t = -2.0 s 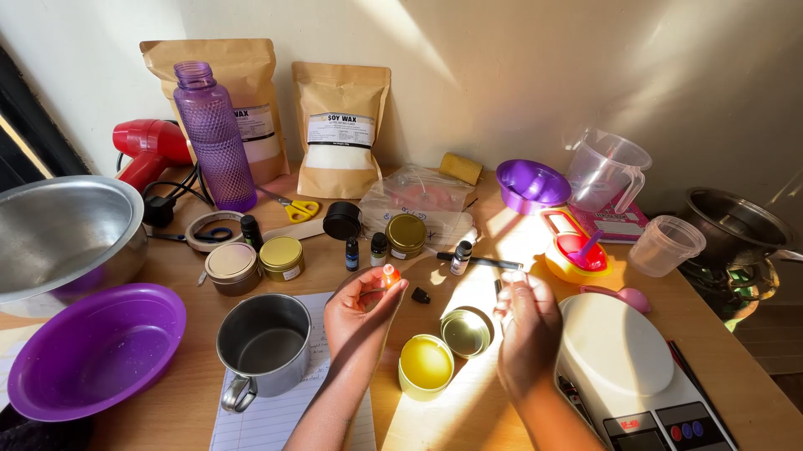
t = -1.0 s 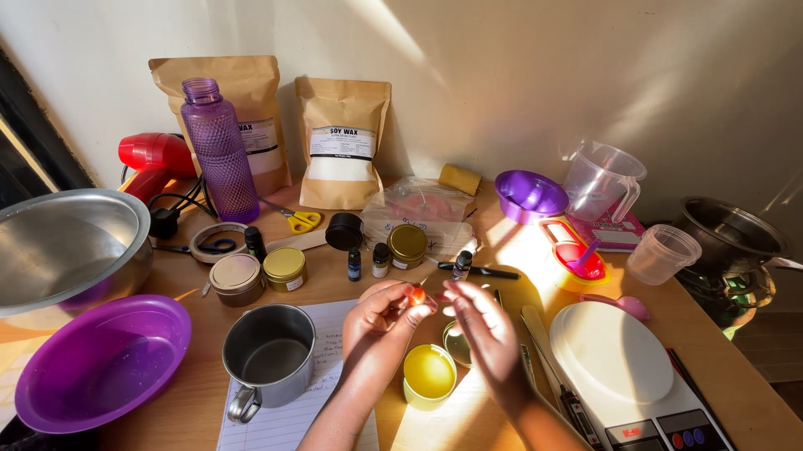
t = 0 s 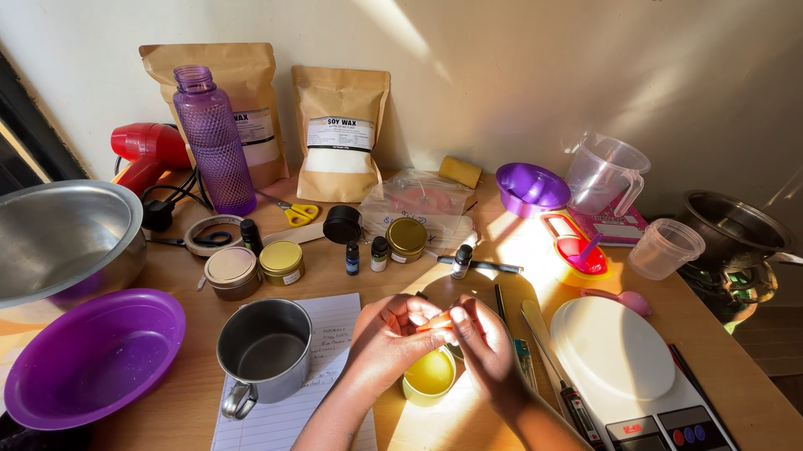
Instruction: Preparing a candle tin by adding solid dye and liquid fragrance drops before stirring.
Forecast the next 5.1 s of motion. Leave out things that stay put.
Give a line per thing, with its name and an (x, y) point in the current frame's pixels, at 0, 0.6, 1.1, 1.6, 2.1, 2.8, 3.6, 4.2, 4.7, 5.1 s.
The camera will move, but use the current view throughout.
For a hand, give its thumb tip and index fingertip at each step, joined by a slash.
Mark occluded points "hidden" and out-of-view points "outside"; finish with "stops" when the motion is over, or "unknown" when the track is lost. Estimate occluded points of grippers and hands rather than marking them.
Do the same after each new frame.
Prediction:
small orange dropper bottle: (437, 322) (439, 334) (439, 338) (442, 342) (452, 331) (435, 314) (447, 321) (454, 318) (445, 320) (433, 305)
left hand: (450, 338)/(441, 320) (436, 312)/(417, 346) (406, 298)/(447, 324) (406, 299)/(450, 330) (418, 308)/(446, 309) (426, 315)/(437, 305) (430, 322)/(435, 319) (421, 322)/(433, 311) (409, 318)/(425, 307) (436, 313)/(438, 299)
right hand: (456, 310)/(458, 335) (446, 309)/(469, 338) (447, 308)/(468, 341) (447, 310)/(467, 348) (465, 301)/(466, 337) (441, 332)/(437, 308) (443, 333)/(465, 327) (459, 325)/(470, 323) (452, 331)/(464, 328) (430, 331)/(441, 310)

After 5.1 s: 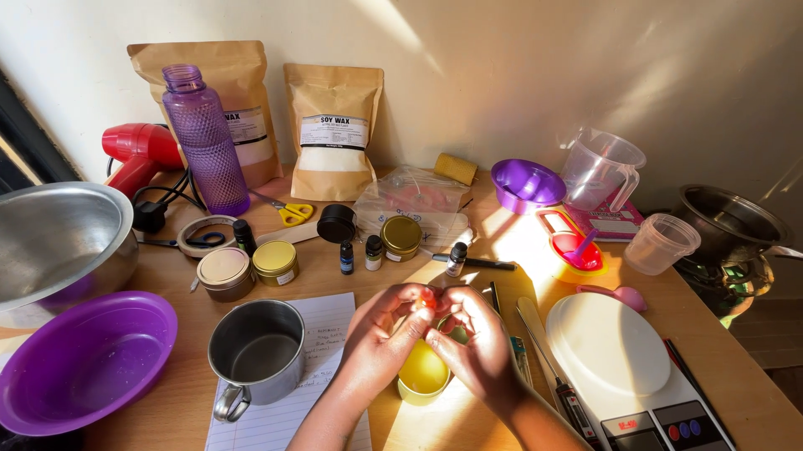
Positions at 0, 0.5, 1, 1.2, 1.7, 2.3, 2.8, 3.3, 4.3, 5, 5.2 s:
small orange dropper bottle: (427, 303) (440, 314) (437, 313) (438, 312) (437, 312) (436, 313) (433, 320) (437, 331) (424, 326) (428, 326) (428, 320)
left hand: (429, 311)/(431, 297) (435, 321)/(443, 316) (430, 319)/(440, 317) (434, 316)/(440, 314) (430, 319)/(438, 313) (431, 323)/(437, 314) (434, 320)/(436, 324) (452, 347)/(442, 332) (436, 329)/(426, 332) (427, 325)/(424, 344) (436, 325)/(430, 330)
right hand: (425, 330)/(435, 308) (461, 297)/(459, 331) (456, 298)/(462, 329) (455, 298)/(457, 324) (455, 301)/(453, 327) (451, 299)/(458, 332) (445, 305)/(455, 335) (452, 310)/(455, 337) (451, 305)/(441, 332) (453, 311)/(443, 334) (453, 301)/(439, 325)

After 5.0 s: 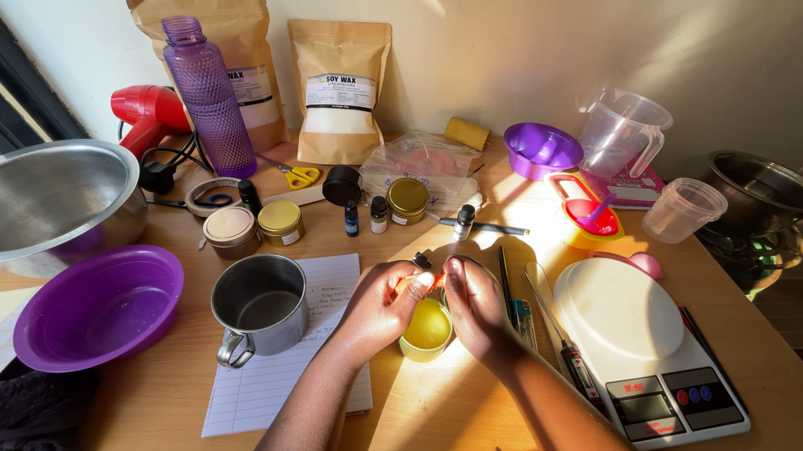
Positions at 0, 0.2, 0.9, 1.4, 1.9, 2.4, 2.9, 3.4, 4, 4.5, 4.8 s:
small orange dropper bottle: (429, 281) (429, 274) (431, 262) (425, 275) (431, 273) (428, 272) (427, 272) (429, 268) (433, 271) stops
left hand: (428, 278)/(424, 297) (436, 277)/(430, 283) (430, 274)/(427, 258) (446, 290)/(432, 261) (442, 283)/(435, 260) (445, 282)/(434, 264) (440, 281)/(436, 265) (445, 279)/(442, 258) (442, 280)/(441, 264) stops
right hand: (455, 266)/(445, 290) (455, 257)/(441, 281) (459, 252)/(440, 259) (449, 257)/(440, 278) (455, 249)/(443, 274) (462, 249)/(447, 271) (461, 248)/(444, 273) (474, 249)/(456, 270) (461, 255)/(451, 276) (464, 252)/(453, 277) (469, 251)/(455, 275)

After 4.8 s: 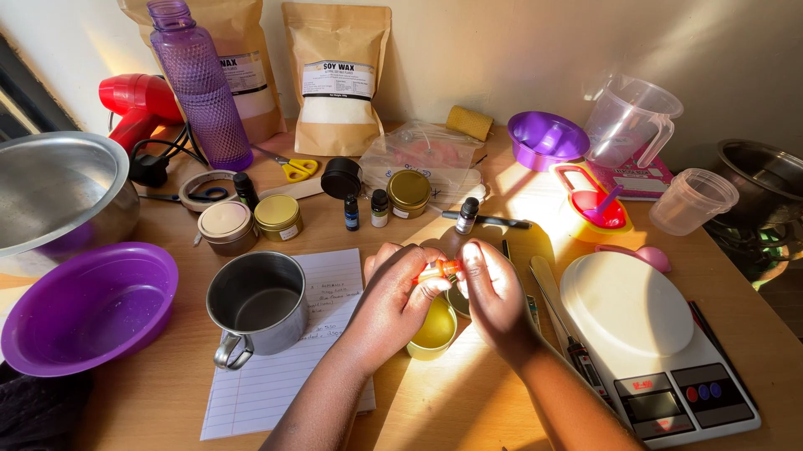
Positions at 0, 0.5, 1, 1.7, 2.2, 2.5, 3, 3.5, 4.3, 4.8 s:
small orange dropper bottle: (439, 269) (433, 272) (417, 245) (391, 260) (390, 263) (387, 263) hidden hidden hidden hidden
small black bottle cap: hidden hidden (430, 259) (421, 257) (425, 257) (426, 237) (418, 263) (420, 259) (431, 261) (431, 262)
left hand: (447, 283)/(448, 266) (444, 280)/(448, 273) (427, 249)/(430, 238) (405, 264)/(394, 253) (406, 258)/(389, 236) (420, 254)/(399, 225) (425, 262)/(429, 255) (414, 262)/(421, 238) (423, 269)/(433, 246) (423, 268)/(436, 253)
right hand: (474, 248)/(459, 274) (465, 256)/(449, 274) (489, 244)/(461, 263) (433, 257)/(432, 249) (430, 261)/(427, 251) (439, 251)/(443, 235) (450, 269)/(450, 256) (430, 282)/(435, 266) (432, 269)/(431, 270) (435, 268)/(423, 265)

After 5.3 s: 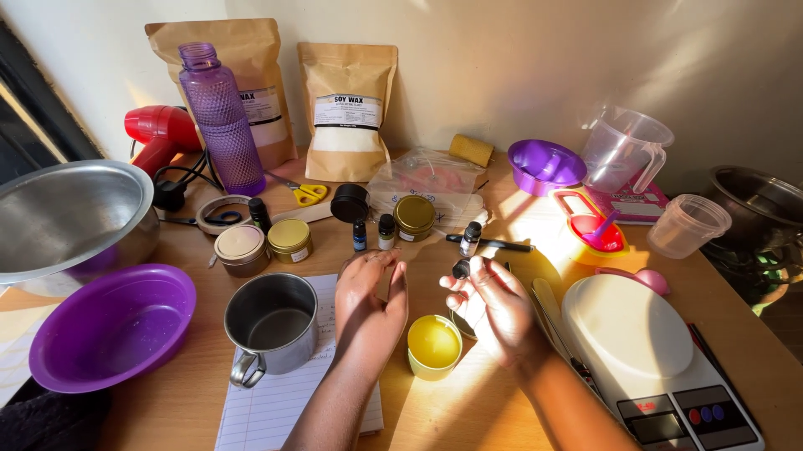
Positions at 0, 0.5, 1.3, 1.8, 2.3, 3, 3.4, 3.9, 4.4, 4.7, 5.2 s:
small orange dropper bottle: hidden (395, 286) (404, 291) (418, 285) (428, 274) stops
small black bottle cap: (462, 268) (468, 265) (422, 262) (426, 269) (424, 264) (430, 255) stops
small blue-labelled fragrance bottle: (359, 236) (359, 236) (359, 236) (359, 236) (353, 241) (397, 278) (406, 281) (408, 276) (413, 276) (408, 281) (414, 292)
left hand: (399, 266)/(400, 253) (407, 295)/(392, 288) (421, 295)/(411, 286) (412, 301)/(402, 264) (361, 239)/(357, 244) (397, 289)/(398, 273) (411, 285)/(407, 268) (400, 284)/(402, 262) (418, 283)/(417, 271) (408, 278)/(402, 289) (438, 322)/(435, 285)
right hand: (474, 260)/(464, 270) (478, 251)/(477, 261) (409, 272)/(413, 248) (408, 281)/(412, 270) (407, 277)/(419, 264) (409, 297)/(424, 266) (411, 293)/(421, 278) (410, 294)/(431, 258) (437, 266)/(430, 260) (436, 268)/(427, 262) (431, 285)/(437, 317)

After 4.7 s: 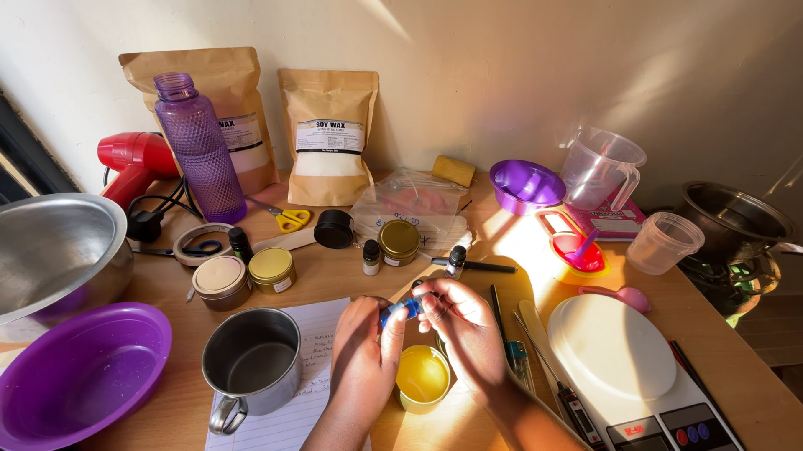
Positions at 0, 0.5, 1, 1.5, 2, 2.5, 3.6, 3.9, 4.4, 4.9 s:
small blue-labelled fragrance bottle: (398, 313) (404, 325) (411, 338) (427, 325) hidden hidden hidden hidden (433, 352) hidden
left hand: (398, 311)/(392, 320) (430, 362)/(426, 322) (406, 339)/(400, 355) (459, 373)/(455, 373) (437, 323)/(430, 318) (460, 360)/(441, 373) (428, 367)/(427, 370) (467, 445)/(451, 441) (440, 371)/(433, 350) (439, 381)/(431, 422)
right hand: (425, 299)/(417, 292) (422, 317)/(428, 351) (400, 301)/(424, 350) (433, 293)/(452, 323) (432, 285)/(464, 314) (437, 310)/(467, 338) (415, 321)/(457, 355) (435, 349)/(467, 372) (437, 321)/(475, 352) (427, 384)/(462, 401)

